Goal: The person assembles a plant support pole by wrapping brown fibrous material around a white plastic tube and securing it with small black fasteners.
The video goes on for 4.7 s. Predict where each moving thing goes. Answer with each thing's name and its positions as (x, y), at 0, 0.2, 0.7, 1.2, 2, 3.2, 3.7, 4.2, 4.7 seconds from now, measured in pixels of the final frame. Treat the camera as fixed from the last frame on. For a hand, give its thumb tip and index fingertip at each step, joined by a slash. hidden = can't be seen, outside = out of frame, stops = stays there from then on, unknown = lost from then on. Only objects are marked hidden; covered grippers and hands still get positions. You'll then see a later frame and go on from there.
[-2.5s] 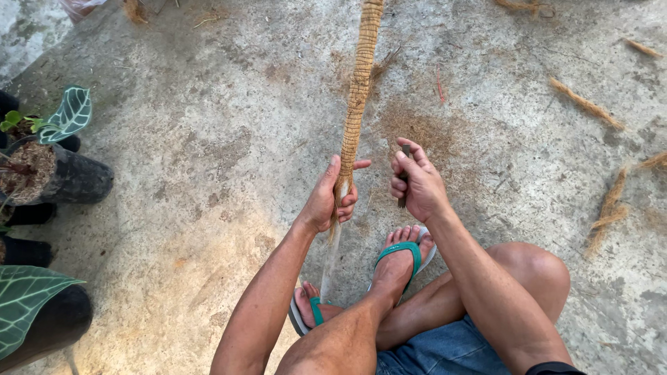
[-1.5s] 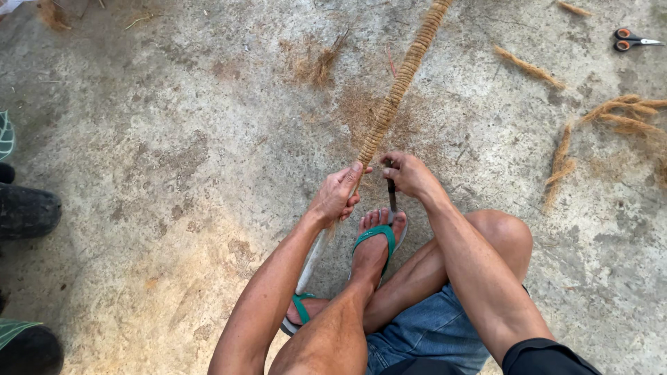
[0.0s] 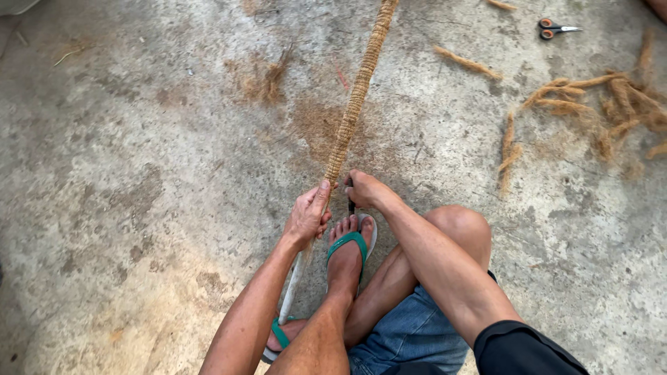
white pole wrapped in brown fiber: (347, 127) (350, 125) (357, 122) (365, 121) (361, 126) (363, 128) (356, 142) (365, 141) (370, 140)
long brown fiber strand: (508, 146) (508, 146) (508, 146) (502, 125) (389, 153) (451, 87) stops
short brown fiber tuft: (512, 158) (512, 158) (512, 158) (512, 158) (512, 158) (512, 158) (431, 131) (349, 218) (354, 213)
left hand: (325, 183)/(338, 187) (325, 183)/(340, 187) (330, 182)/(344, 187) (337, 183)/(350, 189) (343, 188)/(349, 195) (330, 183)/(349, 195) (320, 182)/(351, 197) (325, 183)/(355, 205) (351, 219)/(355, 206)
right hand: (345, 191)/(347, 183) (346, 182)/(348, 172) (513, 127)/(524, 122) (497, 118)/(499, 115) (398, 143)/(396, 140) (482, 119)/(485, 100) (445, 136)/(438, 127) (353, 223)/(350, 208) (365, 212)/(366, 203)

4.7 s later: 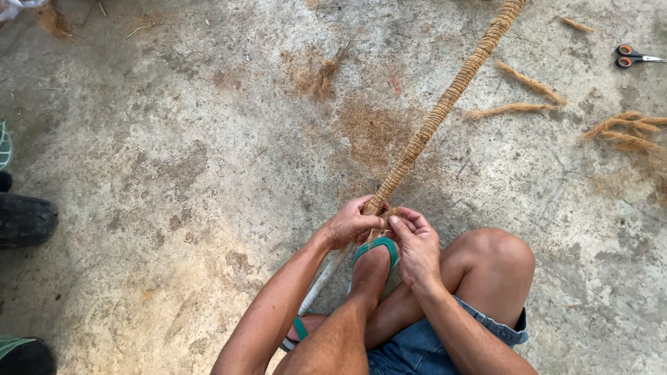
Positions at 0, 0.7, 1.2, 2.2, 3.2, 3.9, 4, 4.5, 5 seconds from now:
short brown fiber tuft: (387, 218) (390, 217) (392, 216) (391, 214) (389, 220) (365, 227) (364, 227) (367, 229) (369, 220)
left hand: (383, 223)/(388, 210) (382, 222)/(385, 209) (385, 221)/(386, 209) (385, 219)/(386, 207) (369, 187)/(386, 207) stops
right hand: (397, 218)/(398, 210) (397, 220)/(403, 210) (394, 221)/(405, 211) (396, 220)/(407, 209) (393, 224)/(402, 209) (370, 234)/(372, 223) (369, 239)/(371, 220) (367, 239)/(368, 222) (371, 228)/(378, 207)

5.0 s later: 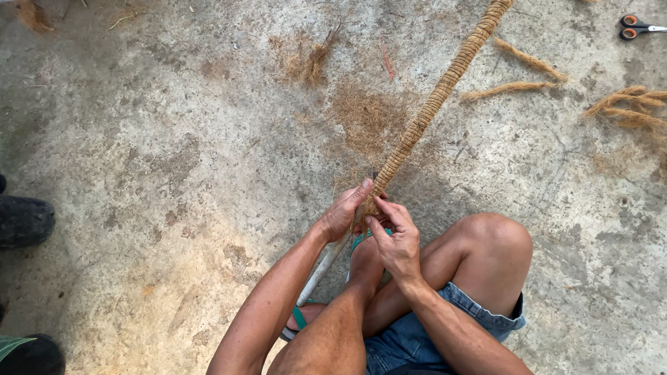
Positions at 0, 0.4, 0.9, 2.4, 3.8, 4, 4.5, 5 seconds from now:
white pole wrapped in brown fiber: (407, 143) (409, 143) (409, 143) (412, 143) (373, 131) (337, 117) (284, 117) (331, 126)
short dark thread spool tube: (376, 179) (376, 179) (376, 179) (376, 179) (389, 188) (397, 188) (331, 319) (217, 328)
left hand: (366, 179)/(385, 199) (368, 181)/(385, 198) (372, 184)/(386, 199) (380, 197)/(387, 202) (360, 181)/(368, 181) (326, 169)/(349, 160) (260, 172)/(319, 146) (330, 201)/(335, 152)
right hand: (369, 220)/(375, 198) (370, 218)/(377, 199) (370, 217)/(375, 206) (380, 209)/(383, 205) (384, 178)/(389, 175) (402, 171)/(405, 170) (373, 176)/(403, 199) (343, 193)/(335, 173)

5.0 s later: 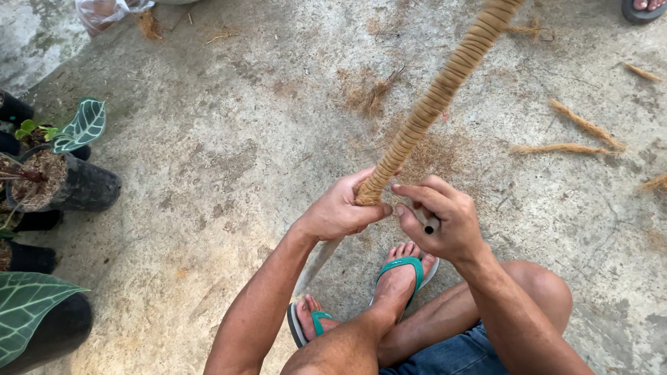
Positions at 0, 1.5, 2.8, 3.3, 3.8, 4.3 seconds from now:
white pole wrapped in brown fiber: (401, 148) (446, 179) (404, 128) (420, 160) (452, 219) (457, 223)
short dark thread spool tube: (427, 221) (437, 225) (392, 265) (391, 285) (424, 208) (423, 171)
left hand: (388, 214)/(398, 172) (398, 221)/(387, 200) (350, 179)/(342, 171) (361, 190)/(354, 183) (391, 213)/(383, 213) (390, 215)/(383, 215)
right hand: (403, 209)/(399, 189) (406, 213)/(417, 225) (374, 258)/(393, 261) (401, 274)/(406, 267) (406, 202)/(435, 200) (400, 180)/(432, 174)

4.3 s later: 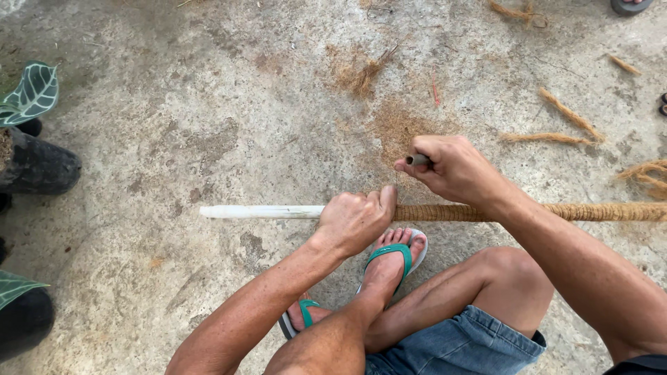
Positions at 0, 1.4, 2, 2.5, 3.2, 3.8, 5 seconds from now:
white pole wrapped in brown fiber: (450, 213) (454, 205) (461, 210) (454, 199) (458, 197) (414, 134) (327, 119)
short dark thread spool tube: (420, 159) (396, 152) (385, 167) (388, 178) (388, 191) hidden (400, 141)
left hand: (383, 204)/(377, 204) (384, 201)/(378, 202) (388, 203)/(381, 211) (376, 200)/(375, 187) (389, 209)/(394, 197) (358, 184)/(360, 172) (356, 178)/(348, 157)
right hand: (397, 168)/(429, 163) (384, 166)/(407, 164) (386, 192)/(401, 179) (383, 191)/(391, 170) (400, 194)/(396, 183) (413, 156)/(430, 159) (368, 158)/(389, 163)

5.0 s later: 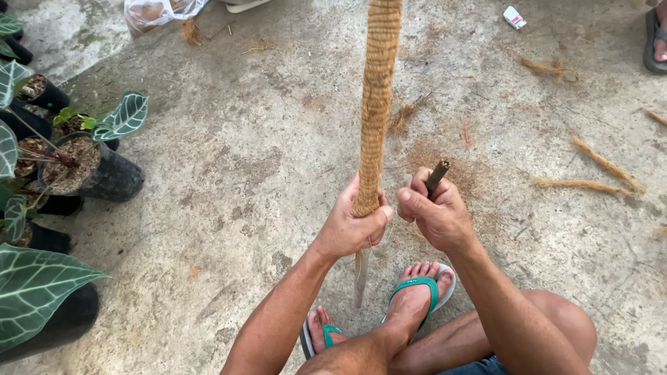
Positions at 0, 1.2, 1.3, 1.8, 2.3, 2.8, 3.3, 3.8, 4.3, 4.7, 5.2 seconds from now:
white pole wrapped in brown fiber: (371, 156) (390, 151) (391, 151) (420, 158) (432, 159) (438, 162) (447, 158) (448, 160) (446, 165) (445, 177) (409, 165)
short dark thread spool tube: (435, 180) (436, 218) (421, 238) (437, 211) (453, 205) (452, 210) (458, 206) (454, 209) (441, 216) (436, 230) (454, 210)
left hand: (393, 209)/(387, 190) (389, 195)/(379, 193) (388, 195)/(377, 196) (404, 198)/(377, 186) (421, 219)/(397, 180) (419, 227)/(407, 188) (416, 211)/(395, 170) (406, 209)/(399, 176) (411, 215)/(381, 157) (402, 218)/(406, 195) (402, 210)/(395, 209)
right hand: (405, 193)/(423, 198) (407, 213)/(425, 237) (401, 218)/(417, 243) (399, 203)/(407, 180) (409, 196)/(412, 193) (411, 202)/(413, 198) (416, 193)/(419, 201) (414, 195)/(415, 191) (404, 200)/(408, 202) (399, 211)/(404, 204) (425, 207)/(428, 218)

